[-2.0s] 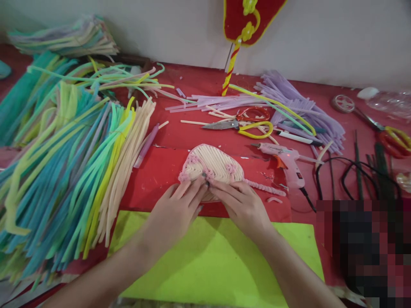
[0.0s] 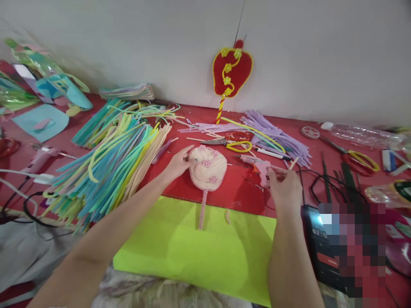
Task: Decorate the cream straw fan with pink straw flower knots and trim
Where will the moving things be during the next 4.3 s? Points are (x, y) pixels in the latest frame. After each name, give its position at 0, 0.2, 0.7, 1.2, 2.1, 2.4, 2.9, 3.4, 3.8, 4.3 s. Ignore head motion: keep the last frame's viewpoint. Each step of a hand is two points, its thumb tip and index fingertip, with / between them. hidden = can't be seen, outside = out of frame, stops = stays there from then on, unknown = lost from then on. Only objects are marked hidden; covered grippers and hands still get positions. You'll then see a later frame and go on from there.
pink hot glue gun: (262, 169) (261, 167) (271, 158) (229, 160) (224, 164) (223, 164) (222, 164) (223, 165) (223, 166) (224, 169)
left hand: (198, 161)/(195, 147) (191, 160)/(189, 146) (193, 166)/(188, 163) (193, 167)/(190, 164) (199, 179)/(197, 165) (198, 179)/(197, 166) (198, 177)/(197, 166) (199, 179)/(197, 166) (198, 177)/(198, 166) (191, 168)/(198, 167)
right hand: (270, 168)/(275, 173) (260, 172)/(268, 176) (268, 168)/(273, 166) (223, 173)/(237, 164) (221, 176)/(232, 170) (221, 175)/(231, 170) (221, 176)/(230, 171) (223, 178)/(229, 171) (225, 179)/(229, 173) (226, 181)/(232, 174)

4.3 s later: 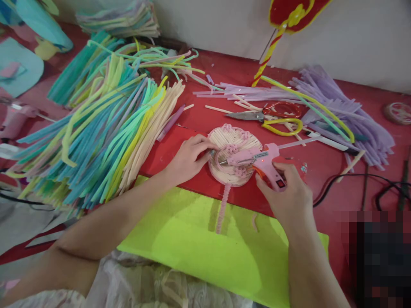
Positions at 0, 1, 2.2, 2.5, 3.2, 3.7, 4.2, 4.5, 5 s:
pink hot glue gun: (260, 160) (264, 162) (284, 156) (305, 156) (310, 163) stops
left hand: (210, 152)/(219, 151) (211, 155)/(218, 152) (221, 169)/(218, 154) (221, 169)/(218, 154) (221, 169)/(218, 153) (218, 165)/(218, 154) (214, 162)/(219, 153) stops
right hand: (259, 177)/(269, 167) (263, 179)/(274, 169) (274, 174)/(292, 165) (291, 169)/(307, 169) (266, 174)/(268, 172) (234, 186)/(230, 182) (234, 187)/(227, 180) (229, 189)/(224, 181) (225, 189)/(221, 184)

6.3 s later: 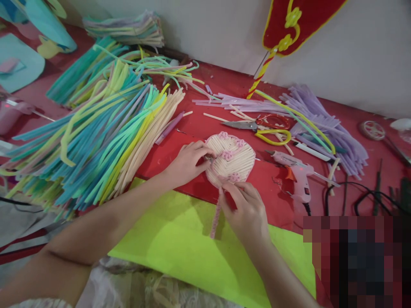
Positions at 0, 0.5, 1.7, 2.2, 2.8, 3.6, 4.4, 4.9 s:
cream fan with pink flowers: (229, 162) (229, 162) (234, 161) (227, 167) (230, 174) stops
left hand: (210, 161)/(215, 159) (210, 161)/(215, 158) (218, 160)/(210, 148) (216, 158)/(216, 153) (220, 171)/(218, 165) (220, 172)/(220, 159) (220, 171)/(221, 163) (219, 173)/(220, 163)
right hand: (224, 191)/(219, 186) (224, 191)/(219, 185) (259, 174)/(275, 159) (239, 166)/(243, 155) (242, 172)/(246, 160) stops

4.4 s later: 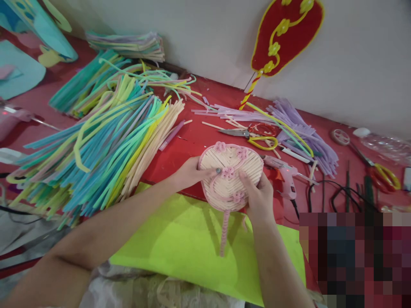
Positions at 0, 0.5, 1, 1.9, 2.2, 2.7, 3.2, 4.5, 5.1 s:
cream fan with pink flowers: (230, 176) (229, 177) (229, 178) (230, 176) (229, 176) (229, 177) (227, 177) (223, 180) (223, 193)
left hand: (222, 173)/(221, 166) (221, 175)/(220, 166) (222, 175)/(220, 166) (221, 177)/(221, 165) (220, 177)/(219, 166) (223, 177)/(221, 164) (223, 175)/(221, 165) (211, 158)/(205, 160) (217, 169)/(209, 171)
right hand: (240, 174)/(244, 164) (239, 174)/(243, 164) (238, 174)/(242, 164) (239, 174)/(242, 165) (239, 174)/(243, 163) (237, 174)/(242, 164) (236, 174)/(241, 165) (262, 168)/(250, 166) (285, 167)/(276, 172)

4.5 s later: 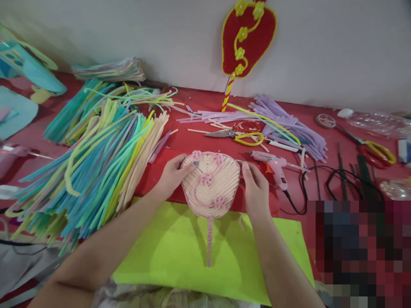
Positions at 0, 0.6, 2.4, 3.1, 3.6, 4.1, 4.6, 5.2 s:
cream fan with pink flowers: (211, 183) (213, 195) (206, 178) (206, 178) (212, 173) (217, 168) (216, 161) (205, 150)
left hand: (196, 164)/(192, 166) (204, 174)/(198, 176) (193, 160)/(192, 159) (192, 161)/(191, 161) (187, 156)/(196, 157) (205, 173)/(202, 163) (195, 161)/(197, 165) (184, 156)/(191, 156)
right hand: (244, 165)/(235, 166) (263, 162)/(258, 168) unknown

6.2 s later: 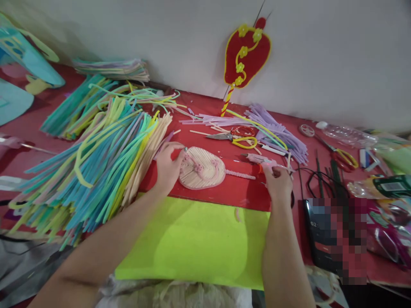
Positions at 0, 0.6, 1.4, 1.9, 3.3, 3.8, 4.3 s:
pink hot glue gun: (267, 165) (256, 160) (250, 173) (248, 173) (250, 170) (250, 170) (256, 170)
left hand: (185, 150)/(186, 150) (212, 178)/(211, 176) (214, 178)/(215, 180) (215, 177)/(215, 179) (214, 179)/(216, 180) (212, 178)/(217, 176) (212, 180)/(217, 175)
right hand: (264, 166)/(268, 170) (252, 166)/(261, 165) (245, 186)/(256, 180) (246, 186)/(253, 181) (250, 181)/(254, 178) (248, 180)/(253, 178) (247, 178)/(260, 176)

